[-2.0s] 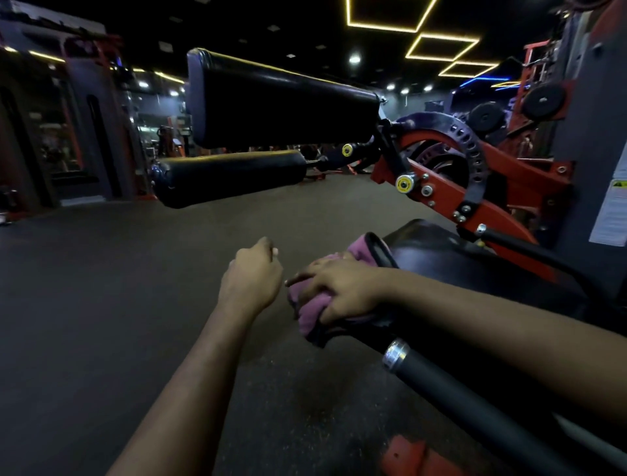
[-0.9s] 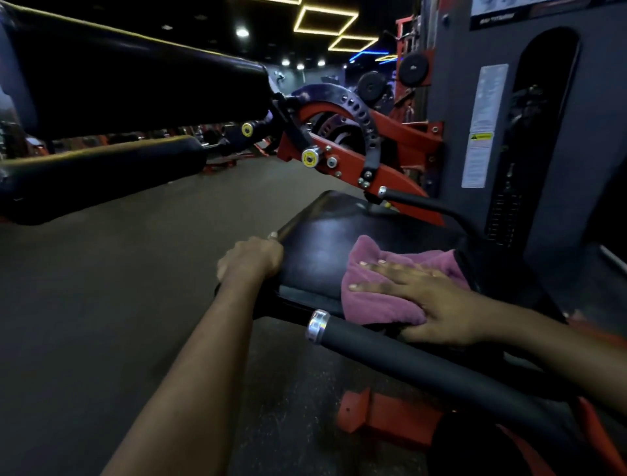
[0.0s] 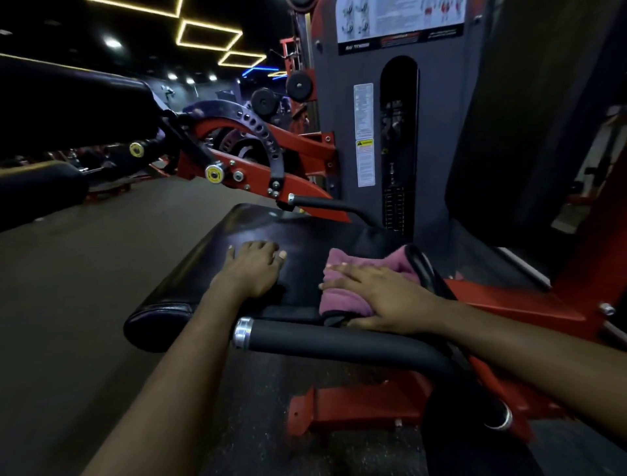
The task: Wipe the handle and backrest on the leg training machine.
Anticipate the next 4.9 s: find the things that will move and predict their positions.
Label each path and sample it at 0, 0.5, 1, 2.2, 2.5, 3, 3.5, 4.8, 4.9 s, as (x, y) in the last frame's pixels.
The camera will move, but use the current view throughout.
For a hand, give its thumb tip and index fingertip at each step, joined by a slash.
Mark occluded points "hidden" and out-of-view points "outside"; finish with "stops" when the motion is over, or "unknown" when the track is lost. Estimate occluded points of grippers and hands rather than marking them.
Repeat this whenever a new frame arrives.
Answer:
pink cleaning cloth: (370, 283) (428, 285) (431, 271) (447, 193) (517, 173) (520, 148) (529, 161) (524, 185) (532, 170)
left hand: (281, 251)/(276, 254) (285, 256)/(280, 252) (290, 261)/(283, 257) (484, 144)/(463, 152) (513, 155)/(521, 152) (558, 143)/(513, 116) (537, 133)/(561, 116) (530, 194)/(528, 142) (534, 160)/(538, 111)
right hand: (343, 323)/(323, 281) (404, 306)/(397, 274) (417, 274)/(433, 265) (600, 109)/(580, 114) (605, 109)/(580, 114) (604, 100)/(565, 115) (612, 91)/(572, 110) (614, 103)/(596, 101) (615, 103)/(596, 101)

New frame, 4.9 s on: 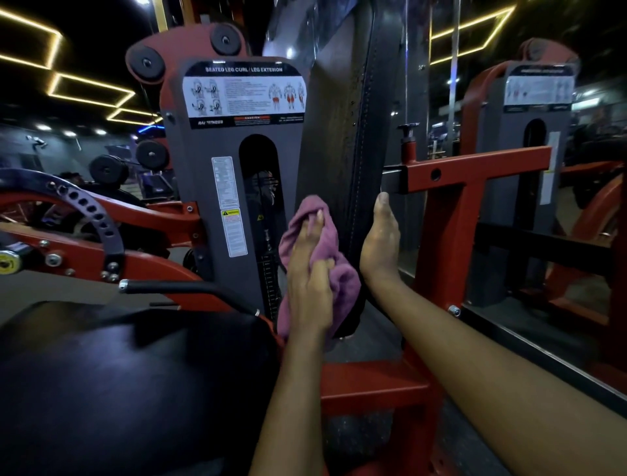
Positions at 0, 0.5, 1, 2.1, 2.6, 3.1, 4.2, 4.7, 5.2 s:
pink cleaning cloth: (323, 265) (259, 313) (283, 325) (181, 346) (167, 303) (182, 328) (250, 304) (337, 288) (336, 297)
left hand: (324, 254)/(318, 208) (246, 252)/(257, 259) (244, 285)/(247, 248) (126, 306)/(132, 302) (106, 246)/(98, 244) (113, 268)/(108, 263) (223, 261)/(221, 254) (350, 263)/(304, 240) (333, 272)/(311, 247)
right hand: (382, 200)/(378, 195) (332, 235)/(335, 213) (286, 272)/(272, 262) (222, 274)/(213, 267) (218, 255)/(214, 241) (236, 257)/(237, 249) (352, 162)/(345, 162) (378, 196)/(378, 196) (378, 195)/(387, 189)

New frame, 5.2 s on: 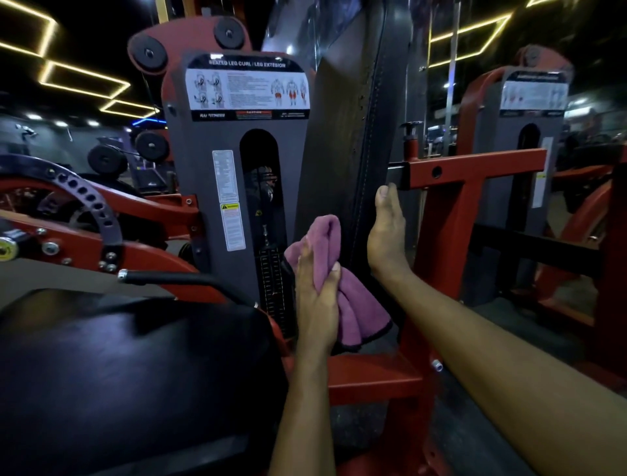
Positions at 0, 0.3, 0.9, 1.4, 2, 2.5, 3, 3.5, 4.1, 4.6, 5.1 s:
pink cleaning cloth: (340, 287) (326, 278) (322, 278) (307, 254) (302, 258) (308, 279) (292, 241) (315, 246) (324, 231) (326, 259) (270, 259)
left hand: (338, 262)/(316, 238) (324, 250)/(310, 239) (319, 246)/(311, 237) (305, 232)/(302, 229) (303, 241)/(302, 234) (311, 267)/(315, 247) (292, 228)/(294, 216) (304, 212)/(287, 201) (318, 199)/(315, 192) (309, 216)/(312, 200) (204, 258)/(195, 236)
right hand: (383, 188)/(390, 184) (383, 190)/(391, 185) (381, 189)/(391, 185) (386, 192)/(366, 202) (383, 196)/(368, 216) (384, 195)/(367, 216) (384, 197)/(368, 217) (382, 185)/(376, 199) (391, 181)/(376, 182) (365, 188)/(371, 200) (278, 199)/(270, 194)

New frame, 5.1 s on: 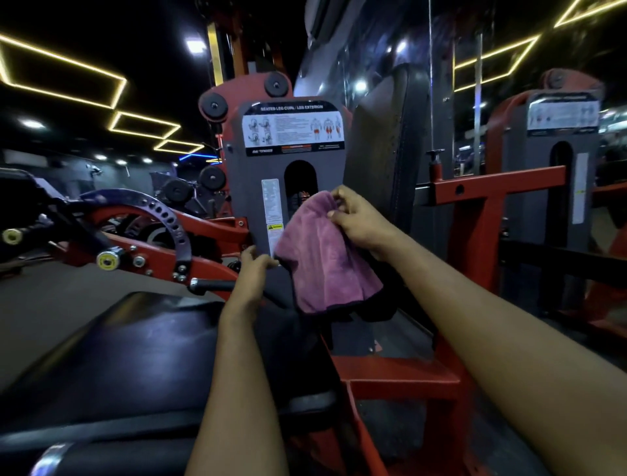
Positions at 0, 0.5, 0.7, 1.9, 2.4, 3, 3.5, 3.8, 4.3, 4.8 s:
pink cleaning cloth: (323, 260) (280, 278) (272, 258) (274, 288) (277, 275) (320, 249) (364, 262) (367, 257) (366, 256) (353, 255)
left hand: (277, 258)/(265, 245) (245, 259)/(251, 261) (232, 269)/(233, 249) (278, 294)/(268, 272) (271, 240)/(260, 258) (317, 227)/(293, 237) (383, 246)/(347, 227) (364, 230)/(346, 215) (364, 229)/(351, 216) (349, 231)/(336, 225)
right hand: (330, 214)/(324, 210) (297, 262)/(303, 263) (308, 254)/(309, 229) (280, 264)/(278, 253) (274, 226)/(279, 257) (407, 195)/(406, 197) (413, 214)/(411, 212) (410, 213)/(418, 206) (412, 216)/(420, 210) (414, 215)/(410, 211)

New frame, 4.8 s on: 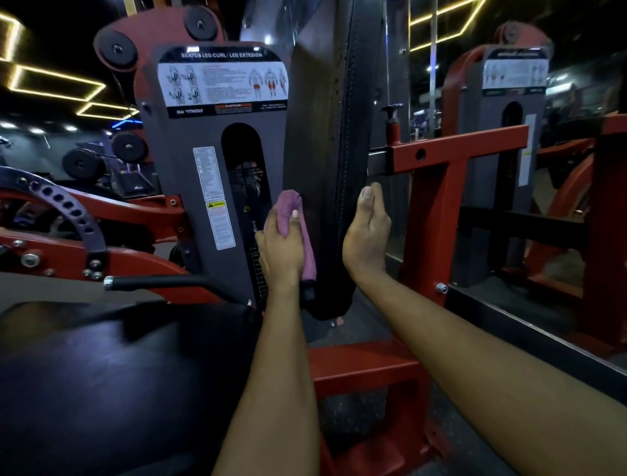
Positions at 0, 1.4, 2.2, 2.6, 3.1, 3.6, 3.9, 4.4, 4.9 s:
pink cleaning cloth: (299, 240) (281, 248) (279, 263) (279, 242) (299, 226) (303, 203) (302, 205) (294, 217) (282, 226)
left hand: (292, 212)/(276, 204) (277, 237)/(268, 241) (279, 252)/(275, 249) (279, 233)/(270, 227) (296, 199)/(287, 185) (295, 172)/(286, 158) (293, 172)/(286, 161) (285, 191)/(279, 185) (272, 208)/(272, 212)
right hand: (368, 189)/(364, 183) (369, 193)/(353, 215) (368, 192)/(354, 213) (369, 194)/(355, 214) (367, 191)/(355, 206) (371, 172)/(357, 195) (371, 172)/(353, 201) stops

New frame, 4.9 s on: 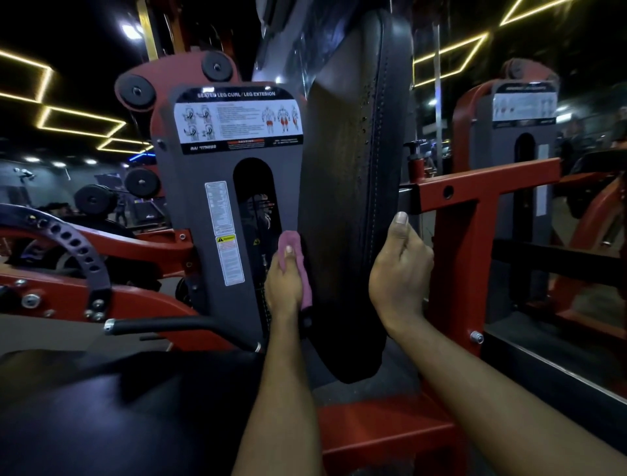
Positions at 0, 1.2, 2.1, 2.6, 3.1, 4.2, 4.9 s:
pink cleaning cloth: (297, 267) (352, 190) (348, 153) (354, 89) (357, 76) (324, 72) (304, 111)
left hand: (287, 247)/(286, 251) (357, 158)/(331, 136) (360, 112)/(333, 93) (370, 45)/(346, 34) (374, 30)/(356, 23) (328, 35)/(323, 43) (307, 83)/(302, 93)
right hand: (403, 213)/(384, 253) (403, 148)/(402, 170) (406, 114)/(400, 136) (411, 115)/(395, 135) (412, 115)/(398, 134) (415, 64)/(392, 98) (416, 64)/(392, 97)

